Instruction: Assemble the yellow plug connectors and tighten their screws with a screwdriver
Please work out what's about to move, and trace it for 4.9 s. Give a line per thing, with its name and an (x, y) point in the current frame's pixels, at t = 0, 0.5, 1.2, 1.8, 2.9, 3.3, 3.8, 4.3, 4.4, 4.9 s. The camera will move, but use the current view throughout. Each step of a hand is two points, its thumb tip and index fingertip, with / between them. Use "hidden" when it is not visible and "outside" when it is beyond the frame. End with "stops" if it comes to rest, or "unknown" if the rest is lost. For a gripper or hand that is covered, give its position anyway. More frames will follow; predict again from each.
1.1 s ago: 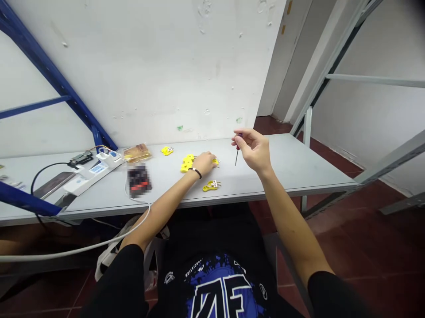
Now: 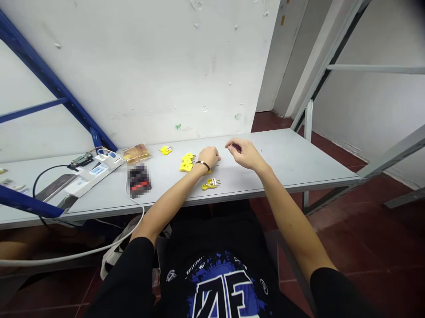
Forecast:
small red and purple screwdriver: (236, 147) (236, 147) (221, 176) (221, 175) (220, 173) (220, 173) (224, 169) (220, 172) (223, 167) (234, 157)
yellow plug cover: (211, 166) (211, 166) (211, 166) (211, 166) (211, 166) (211, 168) (211, 170) (208, 172) (206, 168) (215, 179)
left hand: (219, 158)/(217, 159) (213, 162)/(215, 166) (210, 180)/(211, 184) (211, 180)/(212, 183) (207, 176)/(212, 179) (203, 172)/(211, 172) (206, 171)/(210, 171) (206, 174)/(208, 173) (206, 171)/(209, 169) (215, 181)/(218, 177)
right hand: (229, 149)/(226, 151) (228, 149)/(226, 151) (216, 187)/(211, 180) (217, 184)/(211, 182) (217, 181)/(212, 174) (216, 182)/(209, 172) (218, 177)/(213, 174) (213, 182)/(211, 176) (214, 174)/(213, 169) (224, 159)/(222, 159)

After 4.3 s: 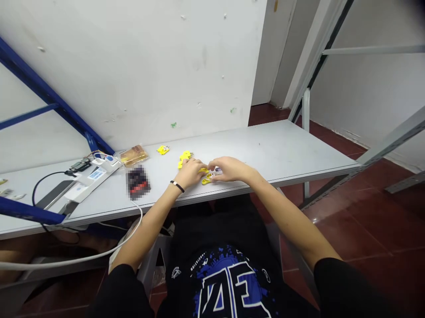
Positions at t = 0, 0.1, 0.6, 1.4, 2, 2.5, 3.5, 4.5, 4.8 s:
small red and purple screwdriver: (218, 169) (221, 163) (231, 152) (226, 164) (221, 168) (220, 169) (222, 161) (213, 167) (212, 172)
yellow plug cover: (205, 170) (203, 166) (212, 176) (213, 176) (209, 175) (209, 177) (209, 176) (206, 179) (206, 179)
tiny metal screw: hidden hidden (216, 162) hidden hidden hidden (215, 162) (199, 172) (192, 170)
left hand: (205, 172)/(207, 171) (204, 169)/(207, 166) (213, 178)/(216, 173) (212, 180)/(215, 171) (210, 181)/(211, 173) (210, 181)/(211, 175) (213, 182)/(210, 180) (198, 173)/(201, 173) (189, 169)/(191, 173)
right hand: (212, 179)/(209, 173) (212, 171)/(211, 166) (221, 155)/(219, 155) (218, 172)/(215, 168) (215, 178)/(212, 173) (215, 179)/(212, 175) (219, 162)/(215, 162) (197, 173)/(202, 177) (196, 158)/(202, 170)

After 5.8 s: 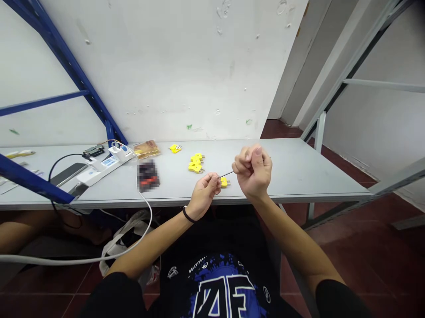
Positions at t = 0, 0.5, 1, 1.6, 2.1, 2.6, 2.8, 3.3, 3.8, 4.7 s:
small red and purple screwdriver: (235, 170) (233, 163) (231, 163) (229, 166) (226, 165) (224, 168) stops
left hand: (219, 175)/(218, 183) (216, 173)/(215, 180) (217, 176)/(213, 173) (222, 187)/(222, 181) stops
right hand: (261, 147)/(249, 163) (243, 154)/(232, 162) (232, 153)/(230, 160) (228, 157)/(227, 164) (218, 165)/(220, 155) (221, 164)/(217, 160) (219, 166)/(213, 159) (222, 164)/(214, 157) (219, 164)/(220, 160) (221, 162)/(219, 157)

